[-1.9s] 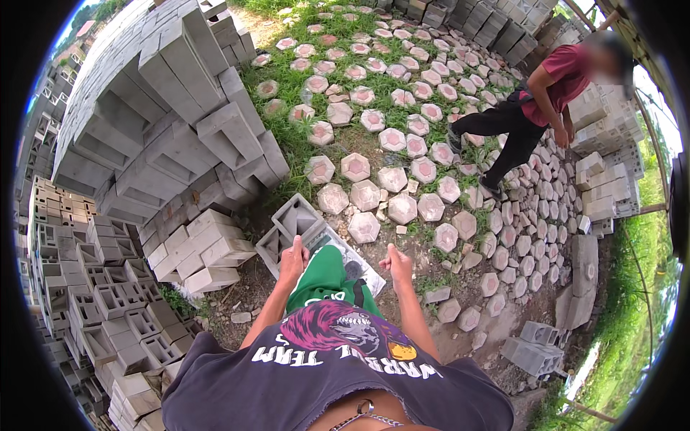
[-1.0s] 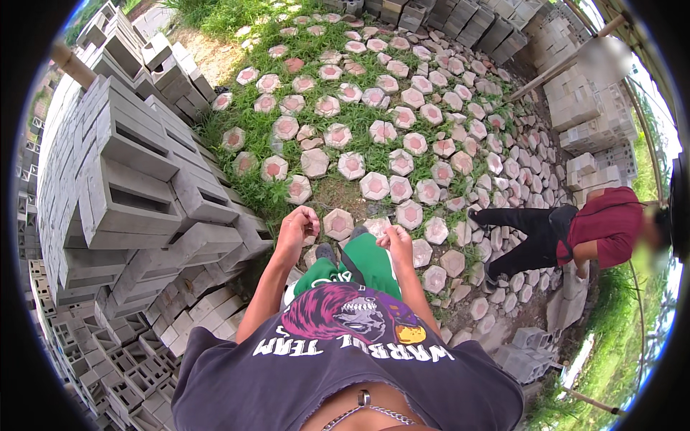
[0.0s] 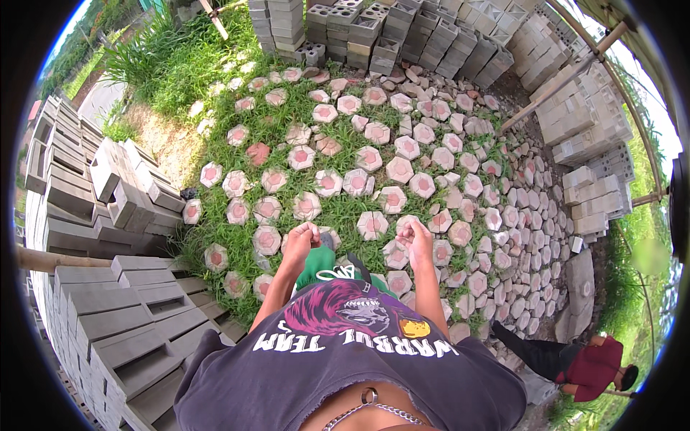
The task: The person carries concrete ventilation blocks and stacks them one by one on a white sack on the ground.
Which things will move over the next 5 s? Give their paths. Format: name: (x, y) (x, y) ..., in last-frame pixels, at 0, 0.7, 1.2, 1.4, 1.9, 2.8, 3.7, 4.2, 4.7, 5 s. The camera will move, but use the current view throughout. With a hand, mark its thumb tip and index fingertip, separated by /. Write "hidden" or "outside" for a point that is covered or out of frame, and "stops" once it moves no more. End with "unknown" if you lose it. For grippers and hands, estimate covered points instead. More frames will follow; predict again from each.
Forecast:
gray square concrete ventilation block: (403, 13) (403, 13) (403, 13) (403, 13) (403, 13) (403, 13) (403, 19) (405, 29) (378, 30) (368, 43)
left hand: (313, 232)/(316, 235) (320, 109)/(324, 114) (353, 51)/(356, 64) (363, 45)/(368, 56) (362, 17)/(365, 21) (391, 12)/(380, 15) (394, 23)/(388, 25) (381, 33)/(390, 47) (369, 46)/(366, 50) (374, 64)/(362, 69)
right hand: (411, 222)/(406, 228) (411, 123)/(402, 130) (442, 78)/(436, 85) (440, 75)/(438, 82) (430, 46)/(428, 50) (411, 17)/(416, 25) (413, 26)/(412, 28) (420, 30)/(415, 35) (369, 16)/(367, 30) (345, 36)/(344, 50)

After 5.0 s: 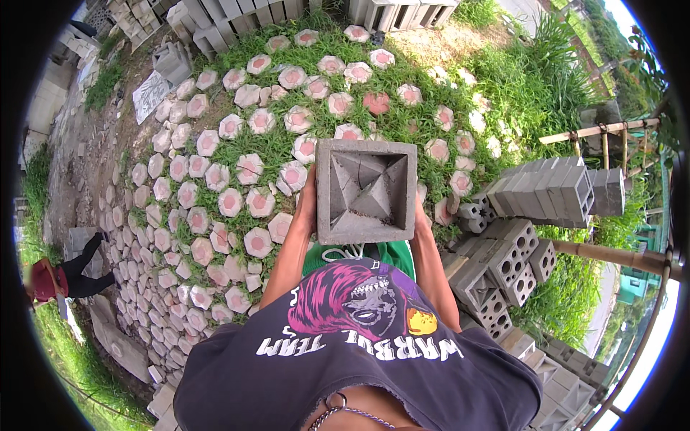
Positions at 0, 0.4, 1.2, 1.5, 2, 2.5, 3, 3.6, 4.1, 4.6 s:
gray square concrete ventilation block: (367, 191) (365, 88) outside outside outside outside outside outside (149, 22) (122, 47)
left hand: (312, 166)/(331, 166) (306, 94)/(326, 97) (311, 7)/(328, 16) outside outside outside (214, 5)/(223, 6) (196, 27)/(211, 25) (152, 59)/(163, 55) (125, 88)/(136, 82)
right hand: (414, 180)/(395, 175) (404, 93)/(381, 97) (387, 7)/(370, 18) outside outside outside outside outside/(203, 4) (162, 24)/(166, 38) (137, 40)/(143, 53)

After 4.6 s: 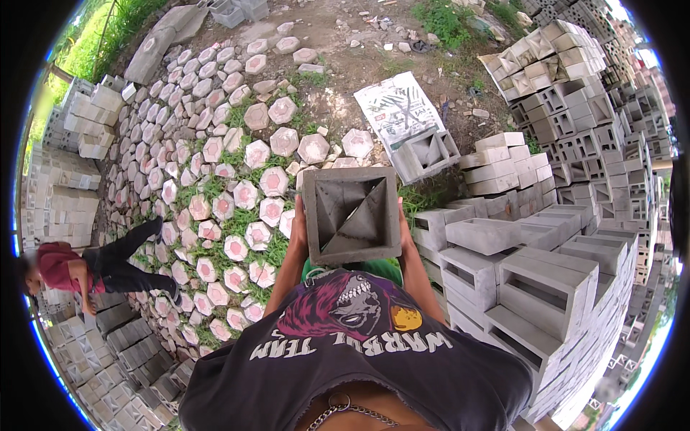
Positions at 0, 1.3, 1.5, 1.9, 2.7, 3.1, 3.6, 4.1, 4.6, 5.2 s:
gray square concrete ventilation block: (351, 214) (419, 24) (436, 18) (466, 25) (500, 61) (508, 70) (510, 88) (469, 119) (459, 144) (456, 147)
left hand: (294, 198)/(319, 200) (392, 3)/(403, 24) outside/(423, 19) (461, 9)/(461, 27) (514, 62)/(505, 74) (521, 79)/(508, 88) (512, 101)/(499, 104) (476, 124)/(463, 121) (467, 146)/(456, 147) (463, 148)/(450, 146)
right hand: (401, 199)/(380, 200) (448, 63)/(431, 66) (459, 58)/(442, 61) (479, 61)/(466, 64) (495, 85)/(490, 90) (491, 89)/(485, 93) (487, 90)/(470, 96) (446, 111)/(441, 116) (441, 144)/(436, 152) (441, 143)/(430, 148)

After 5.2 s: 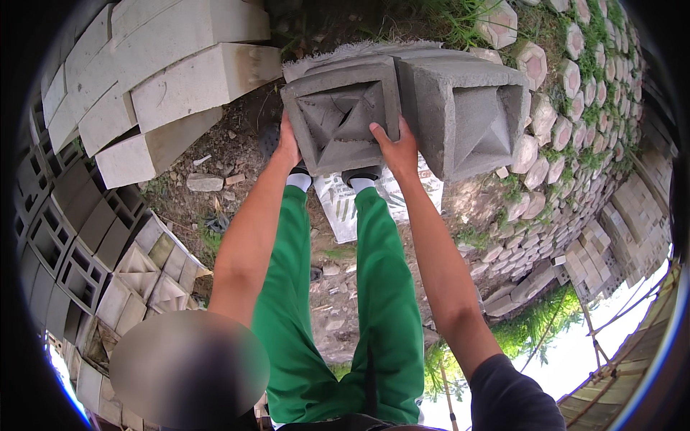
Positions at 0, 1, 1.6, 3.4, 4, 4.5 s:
gray square concrete ventilation block: (343, 114) (358, 109) (358, 112) (373, 125) stops
left hand: (285, 105)/(313, 109) (295, 75)/(325, 79) (301, 73)/(329, 78) (298, 254)/(298, 262) (440, 400)/(437, 367) (577, 368)/(561, 351)
right hand: (375, 127)/(395, 113) (384, 148)/(379, 135) (382, 149)/(375, 136) (383, 271)/(369, 290) (508, 381)/(478, 382) (561, 353)/(540, 355)

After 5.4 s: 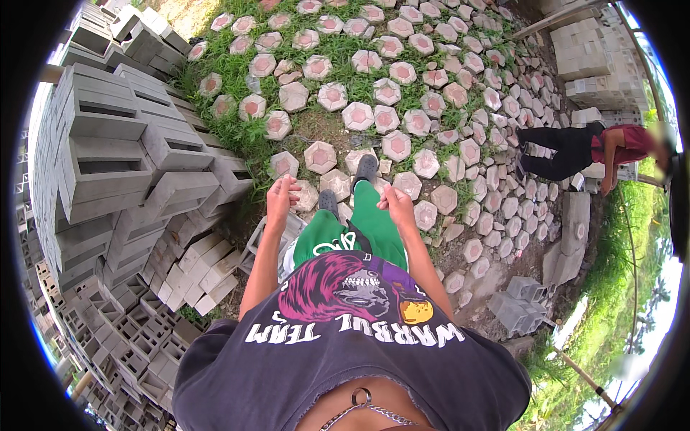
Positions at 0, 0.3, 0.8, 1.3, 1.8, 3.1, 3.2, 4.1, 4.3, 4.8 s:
left hand: (287, 176)/(296, 182) (315, 109)/(323, 114) (337, 36)/(335, 43) outside outside outside outside outside stops
right hand: (388, 184)/(381, 201) (397, 109)/(391, 125) (390, 30)/(392, 33) outside outside outside outside outside outside outside

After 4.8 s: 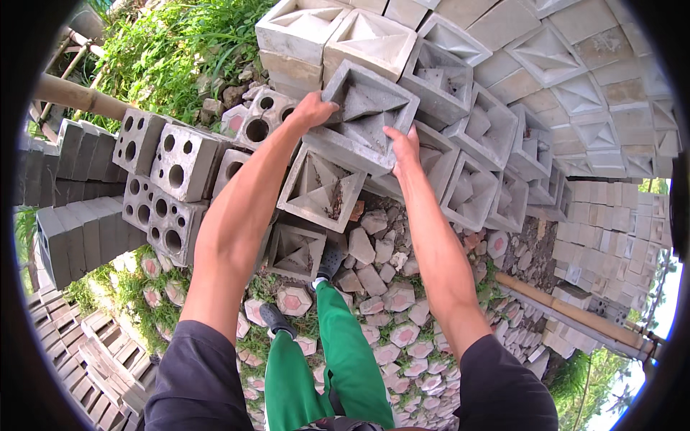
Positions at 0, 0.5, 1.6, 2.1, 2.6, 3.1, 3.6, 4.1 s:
light blue-gray concrete ventilation block: (362, 115) (289, 354) outside outside outside outside outside outside
left hand: (338, 106)/(330, 102) (297, 338)/(282, 321) outside/(204, 427) outside outside outside outside outside
right hand: (385, 128)/(397, 114) (342, 330)/(351, 301) (163, 419)/(175, 412) outside/(176, 429) outside outside outside outside

